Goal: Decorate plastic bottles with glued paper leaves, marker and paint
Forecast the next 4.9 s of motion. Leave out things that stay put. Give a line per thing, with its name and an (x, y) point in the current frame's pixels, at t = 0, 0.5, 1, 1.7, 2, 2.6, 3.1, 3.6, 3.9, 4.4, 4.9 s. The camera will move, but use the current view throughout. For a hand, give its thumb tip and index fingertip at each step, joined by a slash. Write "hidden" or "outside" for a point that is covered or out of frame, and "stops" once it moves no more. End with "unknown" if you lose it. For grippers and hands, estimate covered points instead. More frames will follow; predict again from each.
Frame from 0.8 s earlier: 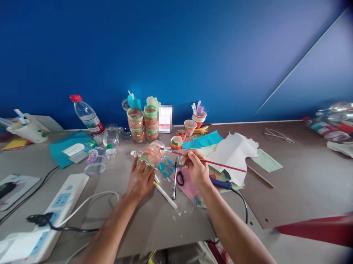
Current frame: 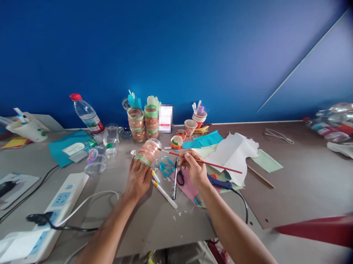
painted plastic bottle section with green rim: (148, 152) (148, 151) (168, 164) (169, 163) (164, 162) (150, 151) (147, 149) (145, 149) (146, 149) (149, 150) (145, 149)
long red paintbrush: (201, 161) (202, 159) (199, 163) (199, 165) (195, 166) (200, 170) (195, 171) stops
left hand: (150, 168)/(155, 159) (149, 168)/(154, 160) (161, 180)/(173, 174) (159, 177)/(168, 172) (153, 167)/(160, 167) (145, 160)/(150, 157) (144, 159)/(145, 155) (141, 158)/(141, 155) (140, 158)/(140, 156) (147, 159)/(148, 154) (138, 158)/(137, 158)
right hand: (185, 153)/(181, 157) (189, 151)/(184, 153) (185, 150)/(179, 146) (182, 155)/(181, 145) (177, 157)/(177, 146) (184, 159)/(176, 160) (178, 161)/(172, 162) (177, 162)/(171, 164) stops

